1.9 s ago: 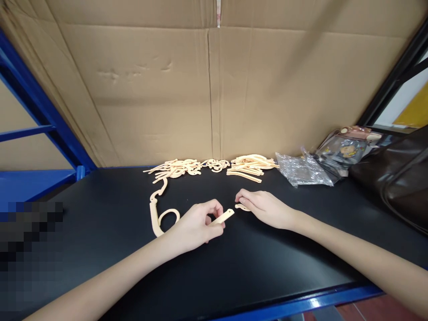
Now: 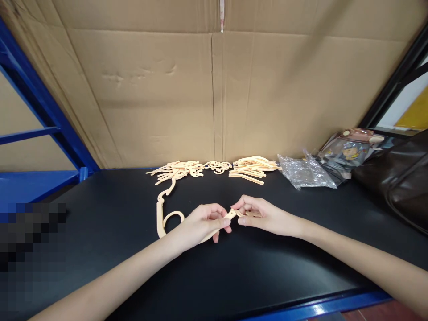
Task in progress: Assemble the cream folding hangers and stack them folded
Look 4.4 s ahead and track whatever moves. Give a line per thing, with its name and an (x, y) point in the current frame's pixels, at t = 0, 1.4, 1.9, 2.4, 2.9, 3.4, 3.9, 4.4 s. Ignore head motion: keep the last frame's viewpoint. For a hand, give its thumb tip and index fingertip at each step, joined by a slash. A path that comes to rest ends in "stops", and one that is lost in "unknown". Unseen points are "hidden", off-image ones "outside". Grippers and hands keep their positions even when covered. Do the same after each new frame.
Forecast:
cream folding hanger: (167, 235) (170, 233) (170, 229) (174, 235) (173, 234) (177, 227) stops
cream notched hanger end piece: (251, 214) (248, 218) (254, 216) (249, 215) (249, 223) (260, 233) stops
left hand: (237, 219)/(229, 224) (240, 224)/(231, 229) (235, 217)/(229, 221) (233, 222)/(225, 222) (236, 221)/(228, 224) (240, 234)/(229, 231) stops
right hand: (237, 223)/(235, 214) (240, 225)/(240, 219) (240, 218)/(235, 211) (238, 224)/(236, 214) (238, 217)/(237, 217) (242, 231)/(250, 232) (241, 234)/(251, 236) (240, 230)/(249, 233)

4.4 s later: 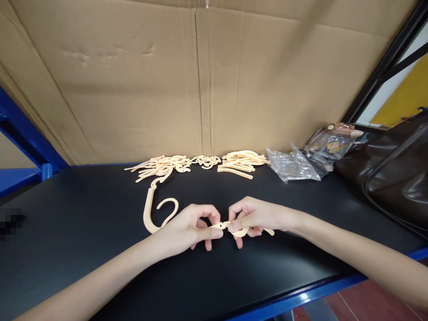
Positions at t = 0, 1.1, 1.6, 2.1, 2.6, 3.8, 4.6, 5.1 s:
cream folding hanger: (159, 229) (161, 233) (159, 234) (159, 234) (157, 237) (210, 217) (211, 205) (211, 203)
cream notched hanger end piece: (247, 231) (232, 222) (229, 221) (229, 225) (238, 219) hidden hidden hidden
left hand: (227, 232)/(216, 231) (229, 228)/(219, 228) (227, 229)/(225, 228) (228, 232)/(228, 232) (228, 231)/(225, 232) (192, 215)/(166, 212) (188, 212)/(173, 208) (199, 222)/(195, 199)
right hand: (227, 229)/(236, 231) (230, 225)/(238, 229) (226, 224)/(236, 228) (227, 226)/(236, 231) (224, 225)/(231, 224) (255, 199)/(257, 201) (250, 207)/(261, 207) (250, 211)/(260, 208)

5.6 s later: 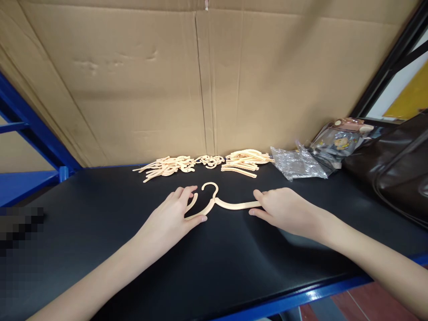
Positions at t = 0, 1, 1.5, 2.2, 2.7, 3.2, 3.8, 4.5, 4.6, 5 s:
cream folding hanger: (214, 200) (212, 203) (211, 208) (206, 208) (212, 202) (219, 195) (208, 195) (211, 197) stops
cream notched hanger end piece: hidden hidden hidden hidden hidden hidden (260, 194) (232, 202) (232, 203) hidden
left hand: (203, 213)/(197, 189) (199, 215)/(208, 198) (209, 216)/(217, 210) (202, 209)/(208, 207) (198, 213)/(201, 206) (194, 213)/(199, 213) (199, 207)/(198, 211) (201, 213)/(202, 216) stops
right hand: (254, 210)/(263, 206) (251, 211)/(260, 207) (247, 209)/(256, 204) (250, 206)/(259, 201) (262, 199)/(273, 205) (266, 195)/(277, 201) (255, 197)/(263, 197) (237, 212)/(233, 197) (237, 212)/(231, 199) (243, 205)/(230, 200)

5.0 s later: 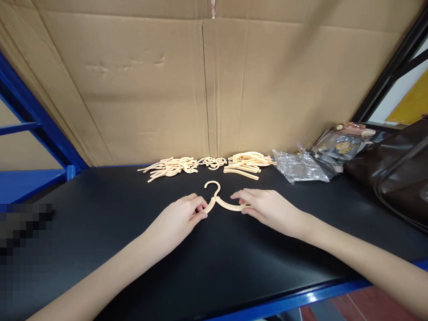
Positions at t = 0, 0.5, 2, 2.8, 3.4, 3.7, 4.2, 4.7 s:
cream folding hanger: (215, 198) (216, 198) (222, 212) (218, 216) (154, 190) (152, 189) (157, 191) (158, 195)
left hand: (204, 213)/(205, 215) (202, 211)/(207, 214) (214, 219)/(228, 227) (215, 229)/(225, 206) (185, 203)/(185, 186) (183, 200)/(175, 183) (152, 197)/(170, 183) (172, 198)/(173, 181)
right hand: (245, 206)/(233, 200) (244, 201)/(234, 202) (240, 208)/(230, 206) (241, 209)/(223, 205) (238, 217)/(225, 206) (239, 218)/(226, 209) stops

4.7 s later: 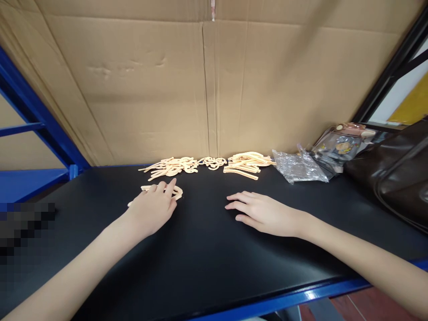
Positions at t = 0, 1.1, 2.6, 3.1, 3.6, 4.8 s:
cream folding hanger: (158, 194) (137, 197) stops
left hand: (172, 197)/(174, 180) (185, 192)/(186, 179) (220, 209)/(225, 206) (187, 180)/(178, 166) (186, 181)/(183, 170) (182, 180)/(188, 174)

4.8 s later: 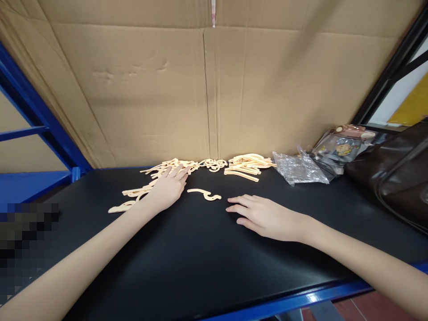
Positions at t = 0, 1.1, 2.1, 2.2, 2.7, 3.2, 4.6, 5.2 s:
cream notched hanger end piece: (205, 193) (212, 197) (208, 218) (208, 218) (208, 218) (208, 218) (208, 218) (210, 209)
cream notched hanger end piece: (182, 169) (199, 184) (210, 195) (210, 195) (210, 195) (210, 195) (211, 208) (211, 202)
small cream hanger hook: hidden hidden hidden hidden hidden (215, 167) (212, 186) (213, 186)
left hand: (183, 182)/(189, 176) (195, 189)/(202, 187) (151, 182)/(153, 190) (150, 180)/(153, 187) (195, 182)/(197, 179) (212, 172)/(219, 173) (217, 227)/(219, 195) (213, 208)/(217, 199)
right hand: (239, 221)/(227, 213) (239, 221)/(226, 213) (239, 222)/(225, 213) (239, 222)/(226, 213) (239, 222)/(226, 213) (240, 221)/(227, 212) (255, 172)/(253, 162) (258, 170)/(255, 172)

